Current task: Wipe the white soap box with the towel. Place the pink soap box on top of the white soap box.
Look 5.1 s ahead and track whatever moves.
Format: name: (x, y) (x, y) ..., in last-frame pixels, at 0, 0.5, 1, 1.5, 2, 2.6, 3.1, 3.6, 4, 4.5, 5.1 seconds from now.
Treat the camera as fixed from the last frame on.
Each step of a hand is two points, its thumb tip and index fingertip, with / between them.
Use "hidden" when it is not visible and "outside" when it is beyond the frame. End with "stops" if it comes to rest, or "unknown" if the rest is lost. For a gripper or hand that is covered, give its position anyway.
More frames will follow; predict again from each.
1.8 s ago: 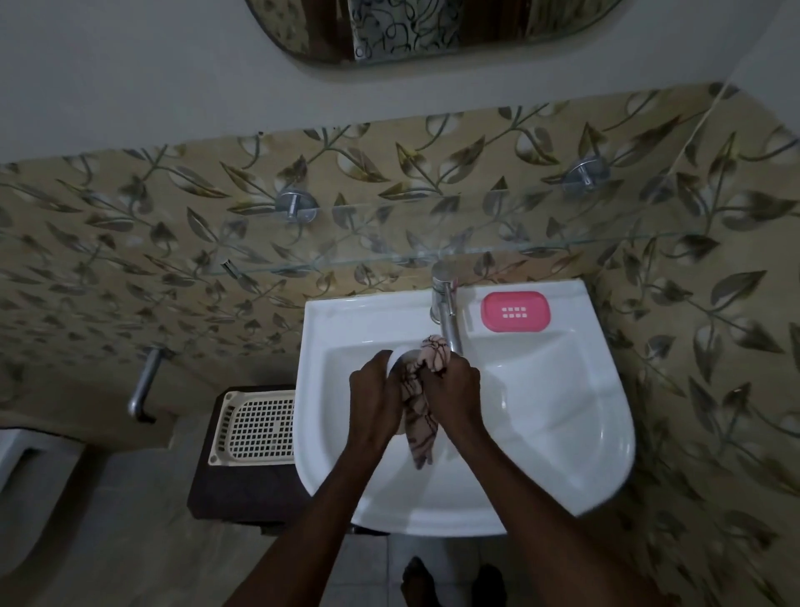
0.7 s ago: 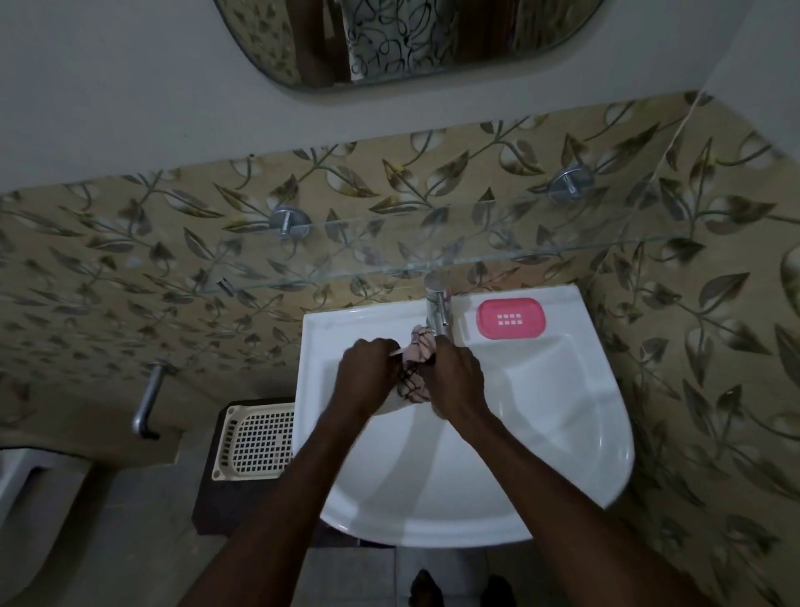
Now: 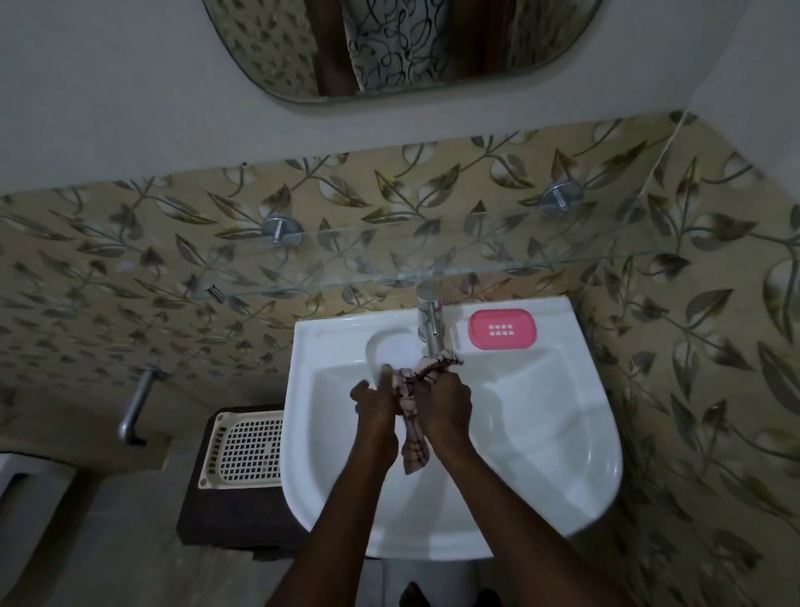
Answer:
pink plaid towel: (414, 403) (419, 397) (439, 388) (403, 373) (421, 394) (367, 342) (381, 327) (379, 336) stops
white soap box with floral label: (392, 357) (387, 403) (378, 393) (373, 392) (397, 388) (328, 429) (387, 439) (389, 443) (415, 429) (450, 435) (461, 421)
pink slotted soap box: (501, 329) (501, 329) (501, 329) (501, 329) (501, 329) (501, 329) (501, 329) (501, 329) (501, 329) (491, 388) (456, 411)
left hand: (392, 369)/(380, 382) (389, 396)/(397, 391) (386, 414)/(387, 390) (395, 421)/(406, 408) (400, 381)/(408, 374) (322, 424)/(331, 416) (379, 434)/(390, 425) (381, 441)/(396, 432) (407, 424)/(420, 420) (444, 434)/(456, 427) (462, 437)/(467, 416)
right hand: (419, 376)/(424, 385) (425, 415)/(415, 406) (445, 389)/(433, 377) (385, 394)/(374, 402) (421, 387)/(405, 406) (371, 355)/(373, 335) (368, 357)/(373, 333) (433, 361)/(419, 344) (490, 365)/(489, 319) (472, 419)/(497, 375) (433, 420)/(471, 414)

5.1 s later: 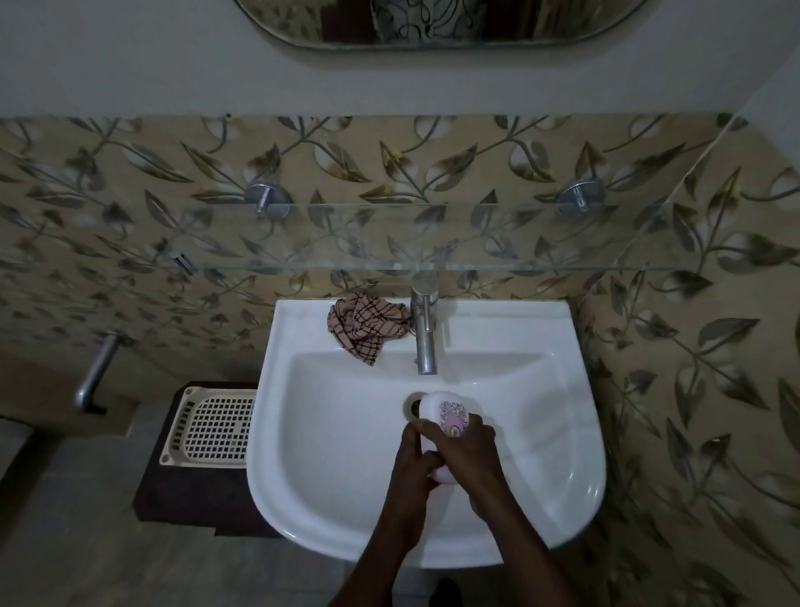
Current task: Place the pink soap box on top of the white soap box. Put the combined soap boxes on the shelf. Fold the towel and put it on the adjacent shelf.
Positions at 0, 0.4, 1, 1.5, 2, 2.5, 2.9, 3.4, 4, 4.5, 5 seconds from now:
pink plaid towel: (365, 325) (365, 325) (365, 325) (365, 325) (365, 325) (365, 325) (365, 325) (365, 325) (365, 325) (378, 323) (356, 363)
white soap box with floral label: (445, 426) (430, 419) (413, 417) (414, 408) (425, 398) (445, 186) (435, 197) (435, 213) stops
pink slotted soap box: (441, 415) (413, 431) (400, 430) (400, 423) (409, 424) (433, 231) (429, 236) (428, 250) stops
left hand: (445, 443)/(452, 421) (416, 395)/(442, 403) (408, 409)/(423, 397) (398, 398)/(426, 399) (381, 390)/(384, 381) (400, 196)/(388, 195) (408, 210)/(389, 213) (410, 223)/(387, 235) (331, 364)/(337, 380) (376, 320)/(380, 318) (337, 344)/(362, 329)
right hand: (416, 422)/(456, 416) (410, 412)/(446, 395) (410, 410)/(428, 384) (406, 410)/(428, 376) (412, 443)/(441, 380) (454, 254)/(496, 161) (450, 241)/(462, 176) (451, 258)/(472, 187) (449, 336)/(448, 331) (401, 392)/(390, 378) (363, 356)/(380, 304)

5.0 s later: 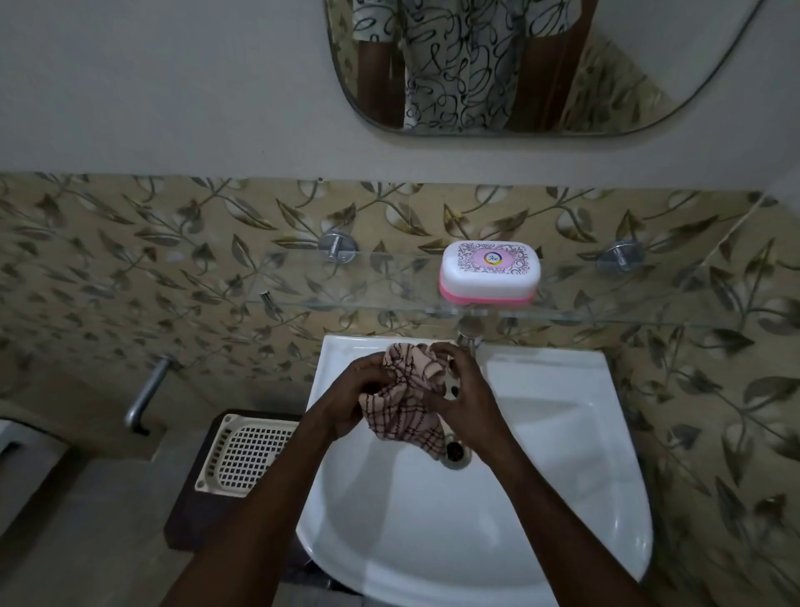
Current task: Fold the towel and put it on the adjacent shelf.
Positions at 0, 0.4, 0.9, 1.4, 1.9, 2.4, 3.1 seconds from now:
pink plaid towel: (408, 398) (415, 423) (409, 391) (423, 384) (423, 415) (430, 422) (385, 420)
left hand: (391, 379)/(414, 366) (399, 434)/(411, 395) (349, 369)/(352, 383) (414, 389)/(435, 413) (405, 395)/(423, 383) (428, 464)/(431, 446) (331, 422)/(325, 399)
right hand: (416, 392)/(433, 344) (452, 366)/(441, 362) (469, 354)/(479, 369) (432, 390)/(417, 398) (446, 391)/(427, 347) (432, 385)/(443, 386) (438, 394)/(435, 393)

